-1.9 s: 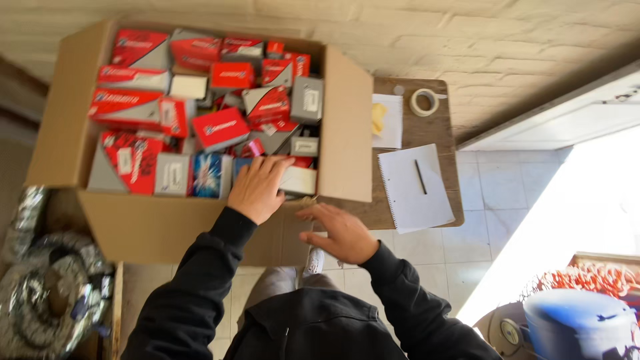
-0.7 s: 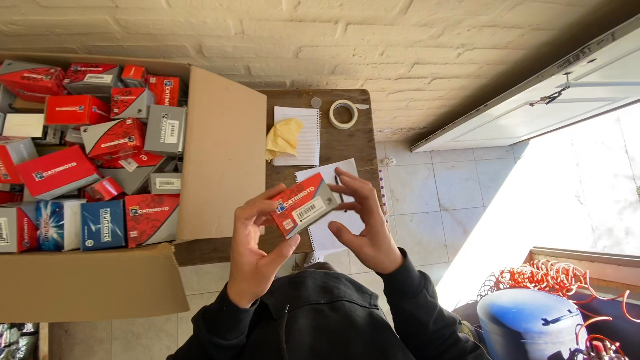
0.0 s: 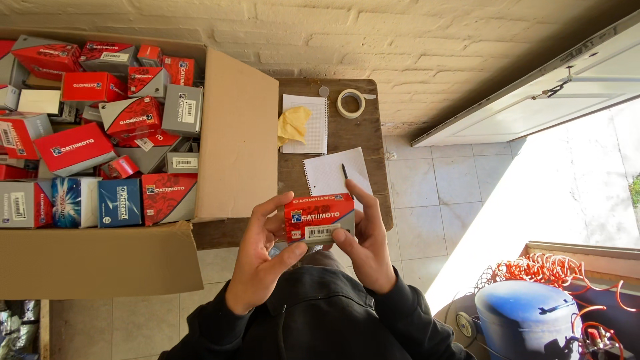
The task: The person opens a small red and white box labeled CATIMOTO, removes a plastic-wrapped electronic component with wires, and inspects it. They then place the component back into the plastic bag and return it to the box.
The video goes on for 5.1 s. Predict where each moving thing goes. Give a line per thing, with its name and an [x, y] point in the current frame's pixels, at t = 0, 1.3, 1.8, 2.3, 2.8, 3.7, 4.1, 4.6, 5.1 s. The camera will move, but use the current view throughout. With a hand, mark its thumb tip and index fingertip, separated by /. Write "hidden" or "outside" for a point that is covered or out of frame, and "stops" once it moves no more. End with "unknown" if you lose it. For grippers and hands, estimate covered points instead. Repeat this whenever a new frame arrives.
small red CATIMOTO box: [319, 219] [295, 260] [296, 258] [295, 258] [294, 262] [288, 281] [285, 272] [300, 234] [321, 234]
clear plastic bag: hidden hidden hidden hidden hidden hidden [289, 277] [300, 239] [320, 238]
left hand: [305, 247]/[291, 199] [279, 285]/[263, 234] [279, 282]/[266, 231] [280, 279]/[272, 230] [290, 271]/[281, 232] [274, 274]/[280, 252] [267, 231]/[275, 227] [295, 267]/[283, 253] [293, 251]/[304, 224]
right hand: [336, 234]/[346, 189] [310, 285]/[333, 222] [309, 283]/[334, 221] [308, 282]/[335, 221] [308, 286]/[331, 227] [305, 292]/[314, 235] [310, 288]/[313, 236] [327, 257]/[333, 213] [340, 255]/[348, 210]

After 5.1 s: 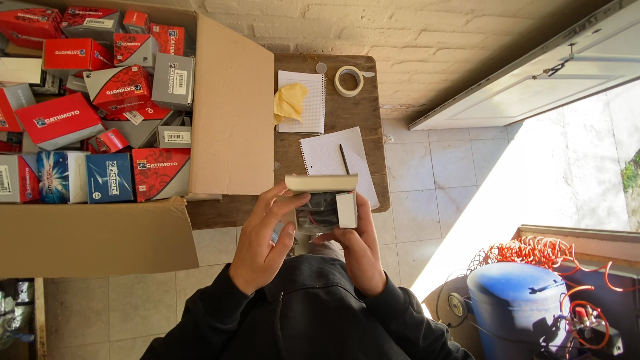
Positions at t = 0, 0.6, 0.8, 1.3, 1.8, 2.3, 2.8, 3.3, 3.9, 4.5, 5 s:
small red CATIMOTO box: [320, 208] [361, 187] [366, 186] [353, 185] [326, 193] [307, 191] [311, 190] [276, 194] [286, 179] stops
black electronic component with wires: hidden hidden hidden hidden hidden hidden hidden [339, 177] [338, 186] [332, 186] [335, 161]
clear plastic bag: [318, 213] [353, 199] [358, 196] [351, 195] [327, 200] [314, 199] [316, 196] [339, 175] [338, 182] [331, 176] [331, 167]
left hand: [292, 224]/[302, 198] [363, 224]/[334, 176] [369, 218]/[342, 176] [355, 214]/[330, 170] [320, 212]/[300, 175] [302, 207]/[289, 198] [306, 201]/[292, 195] [276, 203]/[257, 196] [327, 189]/[325, 178] [318, 179]/[316, 180] [318, 163]/[318, 161]
right hand: [338, 230]/[347, 185] [377, 211]/[380, 167] [378, 206]/[392, 163] [383, 188]/[382, 168] [341, 210]/[351, 197] [323, 202]/[326, 194] [317, 211]/[330, 196] [346, 171]/[340, 185] [336, 196]/[344, 183] [347, 173]/[332, 176] [339, 165]/[336, 156]

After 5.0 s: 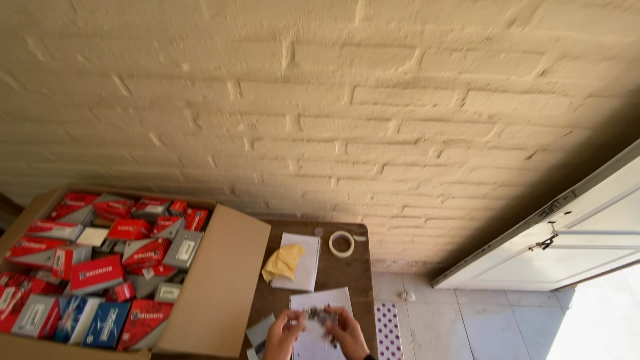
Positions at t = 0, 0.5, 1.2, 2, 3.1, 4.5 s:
black electronic component with wires: [321, 316] [330, 298] [333, 290] [317, 296] [308, 297] [313, 315]
clear plastic bag: [316, 323] [331, 305] [309, 277] [271, 281] [277, 296] [276, 322]
left hand: [301, 317]/[303, 315] [314, 300]/[317, 293] [313, 302]/[316, 288] [292, 297]/[286, 301] [285, 298]/[284, 294] [291, 324]/[286, 327]
right hand: [325, 321]/[325, 310] [336, 307]/[340, 301] [360, 283]/[356, 296] [314, 306]/[328, 281] [320, 298]/[324, 295] [319, 325]/[329, 318]

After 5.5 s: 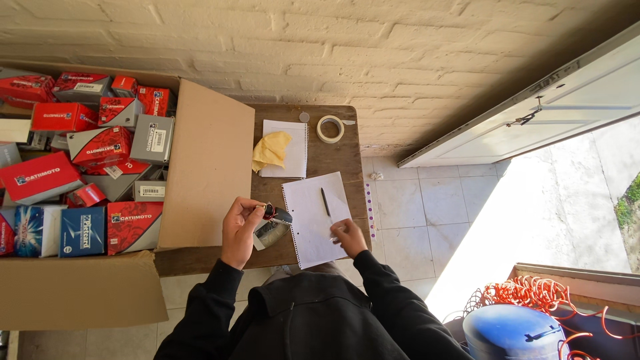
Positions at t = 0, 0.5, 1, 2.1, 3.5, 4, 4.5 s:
black electronic component with wires: [275, 213] [290, 212] [338, 222] [350, 212] [357, 225] [342, 233] [347, 234]
clear plastic bag: [318, 238] [299, 246] hidden hidden hidden hidden hidden
left hand: [264, 208]/[266, 207] [276, 218]/[272, 213] [327, 231]/[320, 220] [321, 232]/[326, 227] [298, 240]/[301, 243] [324, 245]/[317, 260] [317, 256]/[312, 236]
right hand: [330, 227]/[333, 226] [320, 228]/[328, 221] [338, 224]/[331, 217] [362, 206]/[360, 212] [360, 224]/[359, 220] [346, 228]/[344, 226] [355, 226]/[353, 226]

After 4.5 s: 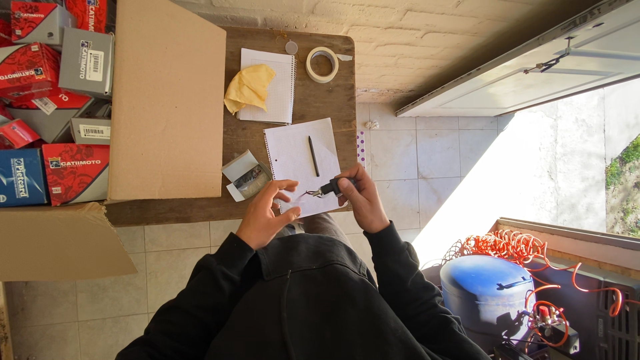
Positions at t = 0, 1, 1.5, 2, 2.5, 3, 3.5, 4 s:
black electronic component with wires: [332, 187] [317, 193] stops
right hand: [341, 179]/[339, 179] [322, 191]/[321, 186] [326, 194]/[324, 186] [325, 195]/[323, 186] [332, 196]/[330, 187] [328, 198]/[327, 189] [330, 199]/[328, 189] [325, 201]/[324, 190]

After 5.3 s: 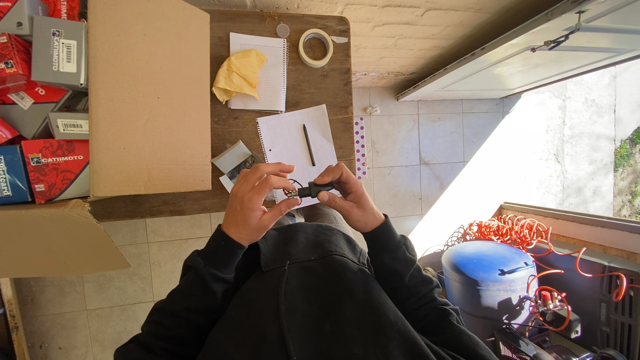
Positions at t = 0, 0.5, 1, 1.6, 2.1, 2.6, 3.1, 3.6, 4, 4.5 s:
left hand: [299, 202]/[292, 193] [299, 204]/[294, 191] [296, 205]/[294, 192] [289, 203]/[282, 199] [291, 201]/[287, 192] [292, 197]/[285, 193] [289, 193]/[284, 199] [291, 191]/[290, 194] [297, 197]/[295, 189] [295, 195]/[294, 187]
right hand: [321, 195]/[320, 183] [317, 200]/[317, 186] [313, 202]/[315, 188] [310, 205]/[315, 194] [313, 200]/[318, 188] [312, 198]/[315, 176] [311, 200]/[317, 188] [314, 197]/[323, 189] [325, 182]/[327, 204] [313, 202]/[319, 182]

